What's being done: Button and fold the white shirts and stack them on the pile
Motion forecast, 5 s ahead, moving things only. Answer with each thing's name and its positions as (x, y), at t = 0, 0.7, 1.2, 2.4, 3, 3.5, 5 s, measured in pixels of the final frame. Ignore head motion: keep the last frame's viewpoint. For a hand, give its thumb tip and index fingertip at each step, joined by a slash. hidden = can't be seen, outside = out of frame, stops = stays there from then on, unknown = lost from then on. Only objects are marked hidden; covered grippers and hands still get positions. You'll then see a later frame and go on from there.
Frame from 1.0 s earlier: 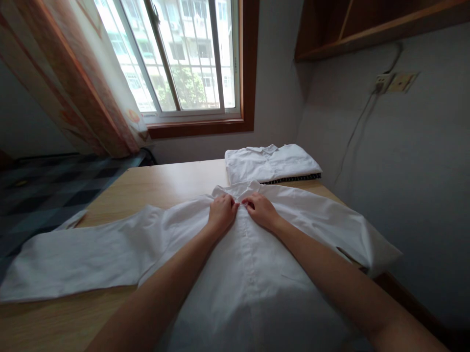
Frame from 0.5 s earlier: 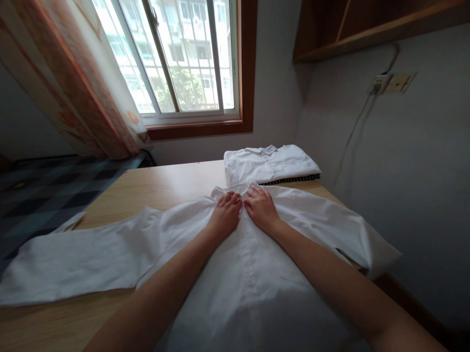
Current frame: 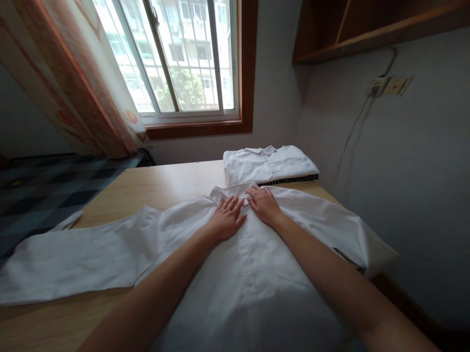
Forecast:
left hand: (246, 216)/(243, 202) (248, 219)/(248, 205) (248, 220)/(247, 205) (249, 220)/(247, 205) (250, 222)/(247, 206) (251, 226)/(241, 202) (174, 209)/(164, 214)
right hand: (248, 199)/(245, 191) (258, 194)/(257, 186) (275, 189)/(279, 190) (254, 202)/(259, 191) (269, 201)/(266, 192) (251, 204)/(246, 194) (241, 206)/(242, 195)

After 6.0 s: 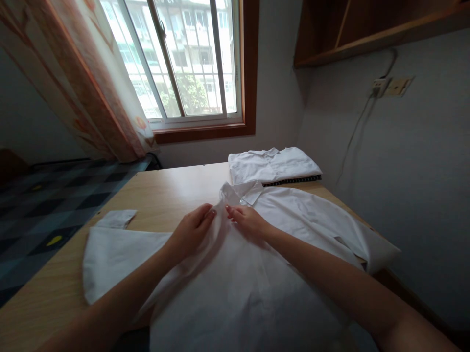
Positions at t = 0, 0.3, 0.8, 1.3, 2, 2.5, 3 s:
white long-sleeved button-up shirt: (253, 262) (262, 269) (262, 276) (271, 281) (261, 262) (291, 247) (301, 247)
left hand: (216, 213)/(213, 222) (249, 260)/(253, 262) (242, 192)/(246, 185) (262, 211)/(265, 207) (187, 181)/(192, 178) (221, 217)/(221, 205) (221, 219)/(228, 211)
right hand: (226, 206)/(226, 220) (227, 225)/(228, 216) (238, 267)/(227, 253) (250, 289)/(240, 275) (301, 205)/(288, 196) (326, 169)/(333, 173) (335, 165)/(348, 169)

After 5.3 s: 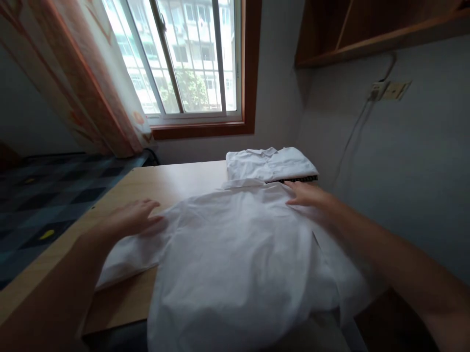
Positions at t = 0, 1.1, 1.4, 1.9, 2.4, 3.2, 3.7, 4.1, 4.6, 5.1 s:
white long-sleeved button-up shirt: (242, 259) (254, 253) (249, 258) (243, 258) (246, 272) (241, 262) (244, 256) (248, 257) (250, 256) (241, 256)
left hand: (161, 217)/(156, 209) (200, 199)/(197, 201) (196, 198)/(193, 199) (198, 207)/(197, 197) (211, 244)/(215, 224) (221, 220)/(221, 205) (218, 211)/(219, 198) (237, 214)/(237, 207) (242, 243)/(242, 223) (194, 216)/(197, 207)
right hand: (288, 202)/(286, 183) (337, 169)/(340, 174) (321, 181)/(324, 177) (263, 211)/(258, 198) (276, 236)/(274, 219) (247, 215)/(249, 202) (269, 203)/(266, 194) unknown

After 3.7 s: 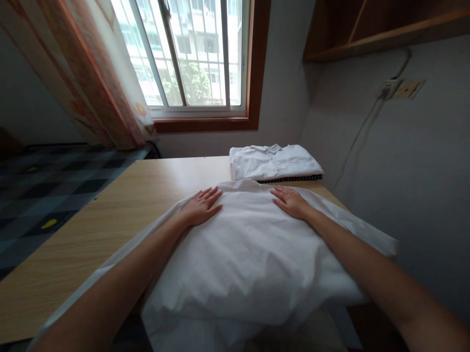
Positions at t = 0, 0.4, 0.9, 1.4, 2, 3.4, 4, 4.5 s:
white long-sleeved button-up shirt: (246, 252) (251, 253) (253, 253) (243, 252) (236, 252) (238, 222) (242, 238) (241, 237)
left hand: (221, 206)/(222, 193) (241, 210)/(241, 203) (246, 240)/(245, 219) (197, 211)/(200, 202) (195, 203)/(199, 195) (155, 140)/(147, 138) (219, 200)/(217, 191) (208, 207)/(204, 195)

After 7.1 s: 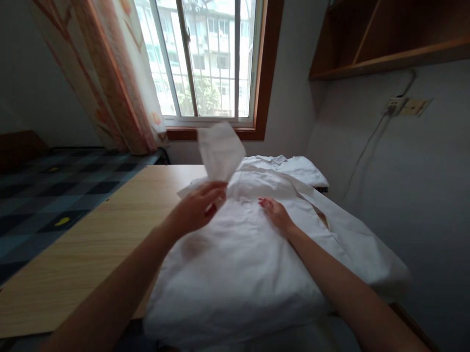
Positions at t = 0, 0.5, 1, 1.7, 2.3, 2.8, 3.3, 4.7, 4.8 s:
left hand: (212, 205)/(222, 203) (218, 211)/(227, 208) (205, 202)/(209, 198) (200, 201)/(194, 190) (200, 206)/(193, 195) (199, 182)/(203, 181) (197, 178)/(198, 179) (213, 194)/(206, 188) (213, 194)/(205, 187)
right hand: (263, 199)/(257, 200) (274, 202)/(271, 198) (295, 187)/(282, 205) (258, 207)/(262, 217) (275, 216)/(284, 224) (286, 221)/(293, 227) (286, 211)/(295, 219) (283, 213)/(288, 220) (282, 212)/(287, 219)

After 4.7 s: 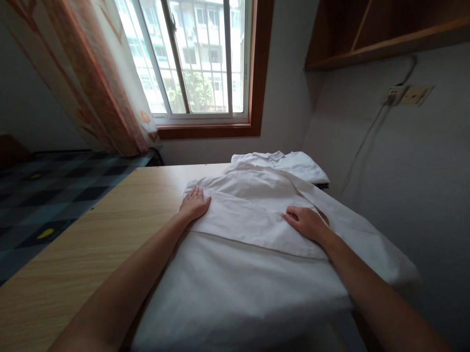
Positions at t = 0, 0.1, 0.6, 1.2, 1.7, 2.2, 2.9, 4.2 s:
left hand: (209, 197)/(201, 190) (208, 196)/(200, 189) (208, 194)/(198, 187) (203, 190)/(195, 184) (217, 207)/(209, 197) (217, 208)/(210, 198) unknown
right hand: (284, 214)/(289, 221) (282, 214)/(288, 220) (282, 213)/(287, 219) (273, 206)/(277, 210) (270, 204)/(274, 208) (272, 205)/(276, 209) (307, 200)/(306, 194) unknown

